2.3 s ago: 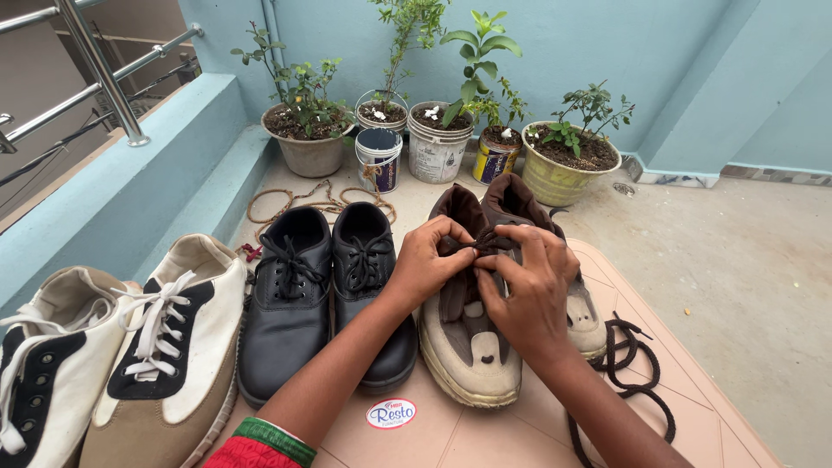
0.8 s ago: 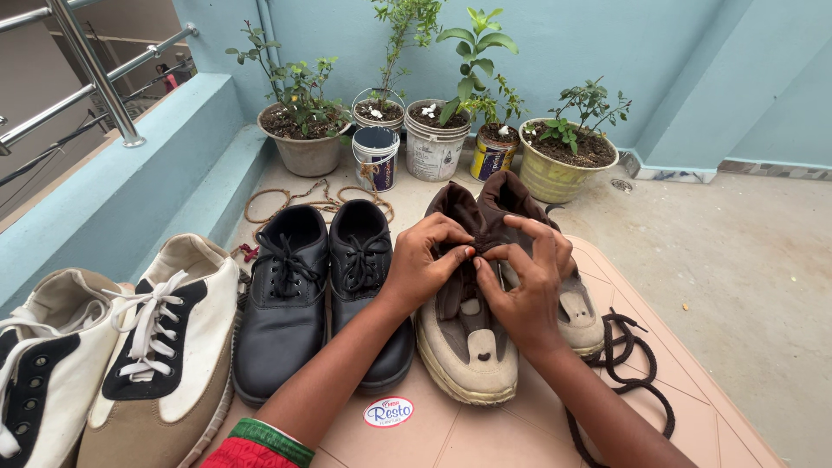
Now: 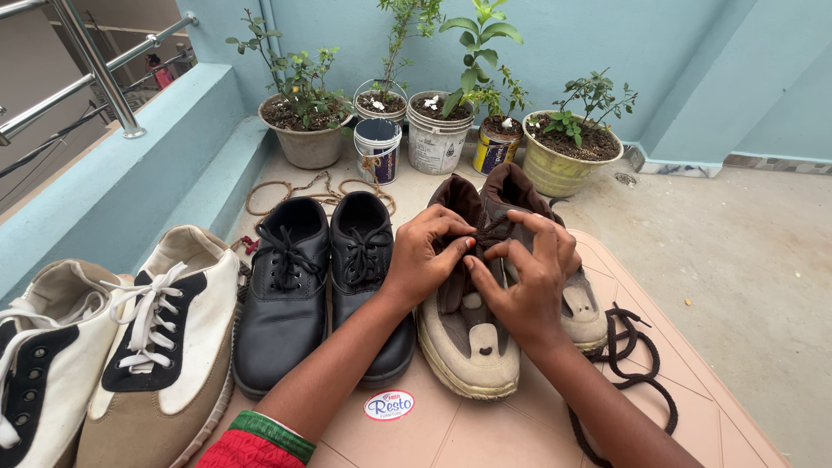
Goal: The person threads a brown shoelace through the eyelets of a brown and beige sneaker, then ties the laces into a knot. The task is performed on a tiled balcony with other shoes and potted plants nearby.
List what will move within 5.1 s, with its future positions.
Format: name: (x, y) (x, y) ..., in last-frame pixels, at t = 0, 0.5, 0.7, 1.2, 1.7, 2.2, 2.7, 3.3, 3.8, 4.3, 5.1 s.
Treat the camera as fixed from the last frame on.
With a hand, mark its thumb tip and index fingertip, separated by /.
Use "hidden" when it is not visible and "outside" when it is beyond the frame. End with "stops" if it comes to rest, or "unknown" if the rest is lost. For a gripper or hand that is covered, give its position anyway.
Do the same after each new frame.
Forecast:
brown and beige sneaker with white lettering: (464, 304) (464, 304) (464, 304) (464, 304) (464, 304) (464, 304) (470, 294) (472, 292) (461, 264) stops
brown and beige sneaker: (568, 279) (568, 279) (568, 279) (568, 279) (568, 279) (568, 279) (542, 263) (537, 263) (546, 254) (556, 259) (548, 255)
dark brown shoelace: (632, 369) (632, 369) (632, 369) (632, 369) (632, 369) (632, 369) (632, 369) (632, 369) (632, 369) (640, 378) (671, 375)
left hand: (469, 242)/(472, 232) (465, 236)/(471, 226) (467, 241)/(472, 232) (461, 232)/(466, 226) (447, 223)/(450, 224) (448, 240)/(455, 207) (470, 260)/(468, 209) (458, 234)/(479, 186) (552, 333)/(541, 289) (553, 333)/(542, 291) (558, 299)/(548, 307)
right hand: (474, 263)/(490, 262) (479, 268)/(490, 268) (490, 257)/(499, 245) (500, 240)/(507, 244) (504, 253)/(512, 259) (564, 229)/(555, 228) (554, 234)/(557, 210) (550, 239)/(550, 219) (565, 247)/(559, 245) (618, 323)/(614, 310) (591, 319)/(589, 316)

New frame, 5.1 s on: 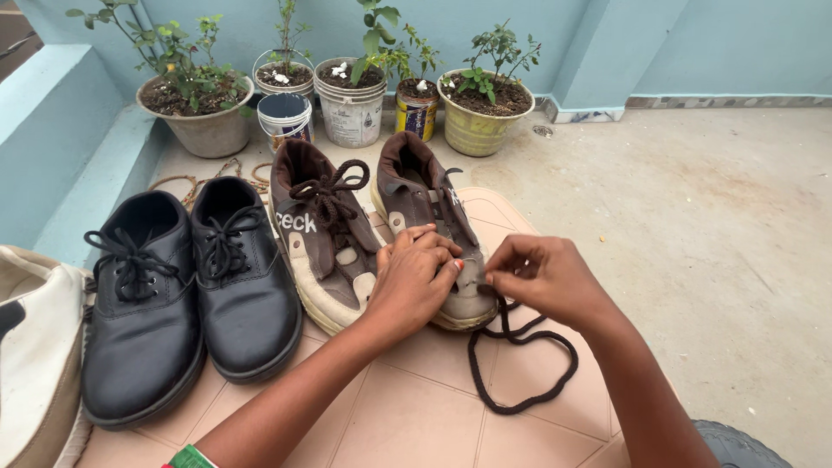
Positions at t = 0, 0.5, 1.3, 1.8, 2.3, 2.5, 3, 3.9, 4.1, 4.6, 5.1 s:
brown and beige sneaker: (433, 221) (432, 222) (422, 221) (433, 244) (423, 243) (426, 241) (418, 226) (416, 211) (416, 211) (425, 218) (432, 236)
dark brown shoelace: (517, 338) (511, 341) (496, 346) (484, 357) (443, 346) (454, 362) (466, 352) (471, 345) (479, 339) (486, 321) (450, 323)
left hand: (458, 264)/(453, 273) (458, 265)/(454, 278) (454, 281)/(463, 268) (415, 239)/(426, 223) (325, 147)/(329, 143) (370, 192)/(388, 164) (436, 271)/(442, 271) (461, 258)/(462, 246) (483, 267)/(489, 265) (491, 270)/(488, 254) (464, 196)/(472, 188)
right hand: (491, 279)/(491, 276) (484, 292)/(486, 286) (482, 274)/(484, 269) (476, 278)/(480, 276) (477, 280)/(474, 273) (477, 279)/(472, 271) (475, 285)/(472, 278) (523, 277)/(507, 280) (523, 275)/(510, 277) (521, 263)/(523, 256) (526, 237)/(516, 227)

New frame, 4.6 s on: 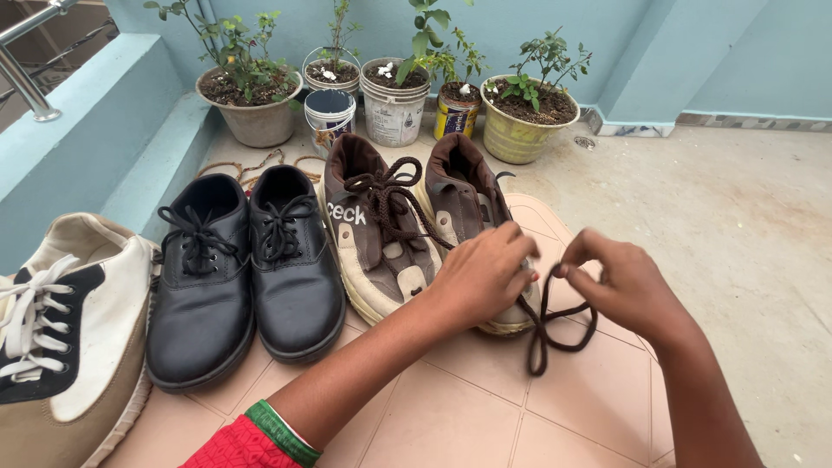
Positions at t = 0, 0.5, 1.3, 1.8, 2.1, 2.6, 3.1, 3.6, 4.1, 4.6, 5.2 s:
brown and beige sneaker: (472, 217) (477, 236) (477, 236) (477, 236) (477, 236) (477, 236) (470, 220) (471, 222) (473, 221) (471, 219) (464, 197)
dark brown shoelace: (546, 319) (536, 310) (518, 313) (519, 311) (510, 315) (512, 316) (507, 331) (506, 331) (506, 332) (506, 330) (507, 318)
left hand: (533, 275)/(531, 258) (516, 197)/(525, 190) (541, 219)/(548, 248) (442, 139)/(466, 144) (459, 150)/(476, 153) (536, 242)/(528, 241) (513, 273)/(503, 268) (517, 275)/(503, 277) (515, 261)/(509, 278) (517, 277)/(522, 260) (520, 242)/(523, 225)
right hand: (562, 270)/(565, 264) (571, 243)/(560, 233) (549, 263)/(524, 250) (534, 303)/(511, 300) (525, 286)/(502, 271) (568, 240)/(559, 228) (532, 297)/(532, 290) (531, 301)/(532, 297) (522, 294)/(525, 267) (518, 291)/(524, 288) (521, 267)/(518, 272)

